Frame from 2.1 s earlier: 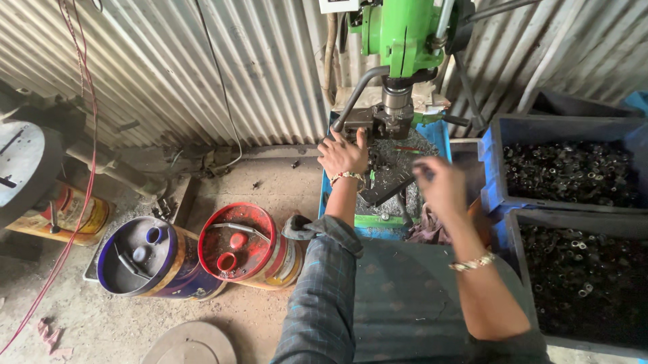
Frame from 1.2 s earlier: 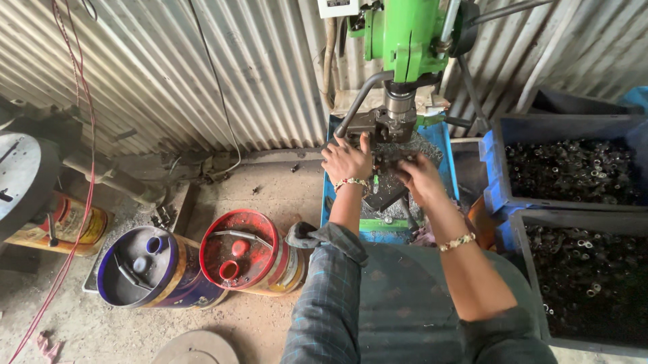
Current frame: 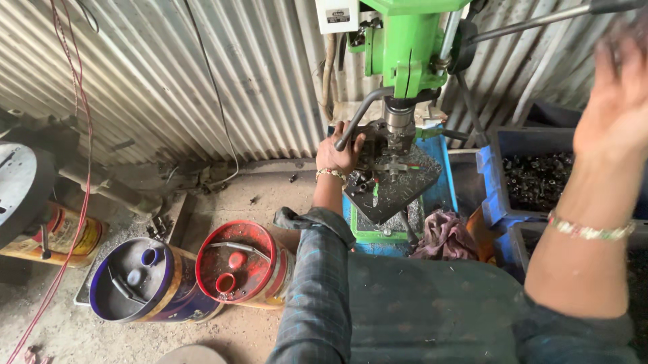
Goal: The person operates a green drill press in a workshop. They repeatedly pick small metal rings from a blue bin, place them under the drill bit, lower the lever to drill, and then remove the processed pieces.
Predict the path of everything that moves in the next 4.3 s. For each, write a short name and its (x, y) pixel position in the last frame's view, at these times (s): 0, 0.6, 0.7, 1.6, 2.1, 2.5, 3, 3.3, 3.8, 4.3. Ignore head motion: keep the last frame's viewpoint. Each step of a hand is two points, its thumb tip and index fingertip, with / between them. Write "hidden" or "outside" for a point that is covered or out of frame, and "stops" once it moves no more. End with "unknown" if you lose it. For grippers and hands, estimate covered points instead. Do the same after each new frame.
drill press feed lever: (547, 19) (540, 65) (543, 67) (558, 77) (551, 80) (547, 81) (526, 88) (492, 39) stops
small metal ring: hidden hidden hidden hidden hidden hidden hidden hidden (403, 161) (541, 141)
left hand: (364, 132)/(351, 125) (364, 132)/(351, 127) (363, 132)/(350, 125) (362, 134)/(354, 123) (362, 134)/(354, 124) (363, 134)/(354, 123) (362, 133)/(350, 125) (361, 131)/(341, 112) (353, 158)/(325, 158) (359, 144)/(324, 143)
right hand: outside (603, 80)/(586, 92) (602, 84)/(585, 90) (589, 104)/(571, 108) (584, 111)/(566, 116) (581, 117)/(563, 122) (570, 126)/(555, 130) (524, 161)/(531, 133) (398, 157)/(403, 140) (494, 168)/(518, 158)

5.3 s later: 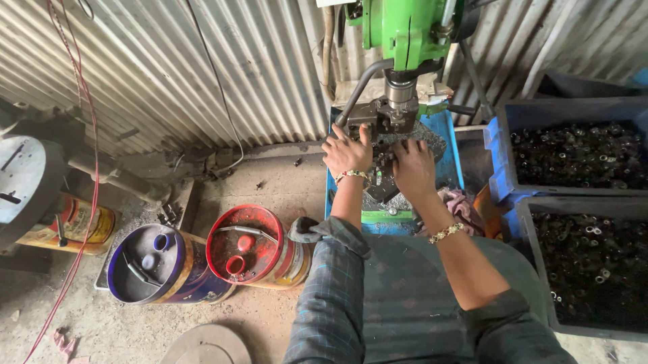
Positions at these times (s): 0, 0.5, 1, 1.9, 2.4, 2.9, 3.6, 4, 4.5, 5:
drill press feed lever: (488, 3) (488, 3) (488, 3) (488, 3) (532, 30) (532, 37) (522, 39) (517, 45) (514, 49) (517, 63)
small metal ring: (395, 154) (415, 149) (399, 144) hidden hidden hidden hidden hidden hidden hidden
left hand: (363, 124)/(330, 124) (363, 126)/(330, 125) (365, 125)/(331, 125) (365, 108)/(355, 104) (366, 110)/(356, 105) (365, 109)/(357, 100) (365, 109)/(357, 99) (365, 110)/(358, 100) (366, 109)/(356, 102) (364, 107)/(346, 88)
right hand: (396, 161)/(395, 146) (398, 149)/(409, 134) (399, 130)/(400, 122) outside (636, 39)/(588, 70) (625, 51)/(574, 79) (614, 64)/(566, 92) (611, 73)/(563, 98) (609, 79)/(561, 104) (590, 105)/(565, 99)

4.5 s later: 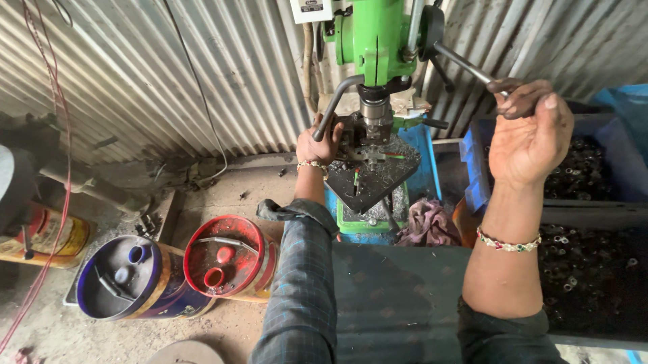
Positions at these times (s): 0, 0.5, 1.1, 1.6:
drill press feed lever: (474, 70) (479, 82) (462, 18) hidden
left hand: (343, 122)/(333, 115) (341, 120)/(324, 101) (333, 142)/(301, 138) (337, 137)/(305, 136)
right hand: (556, 100)/(516, 122) (541, 124)/(520, 117) (381, 137)/(379, 130) (386, 166)/(387, 159)

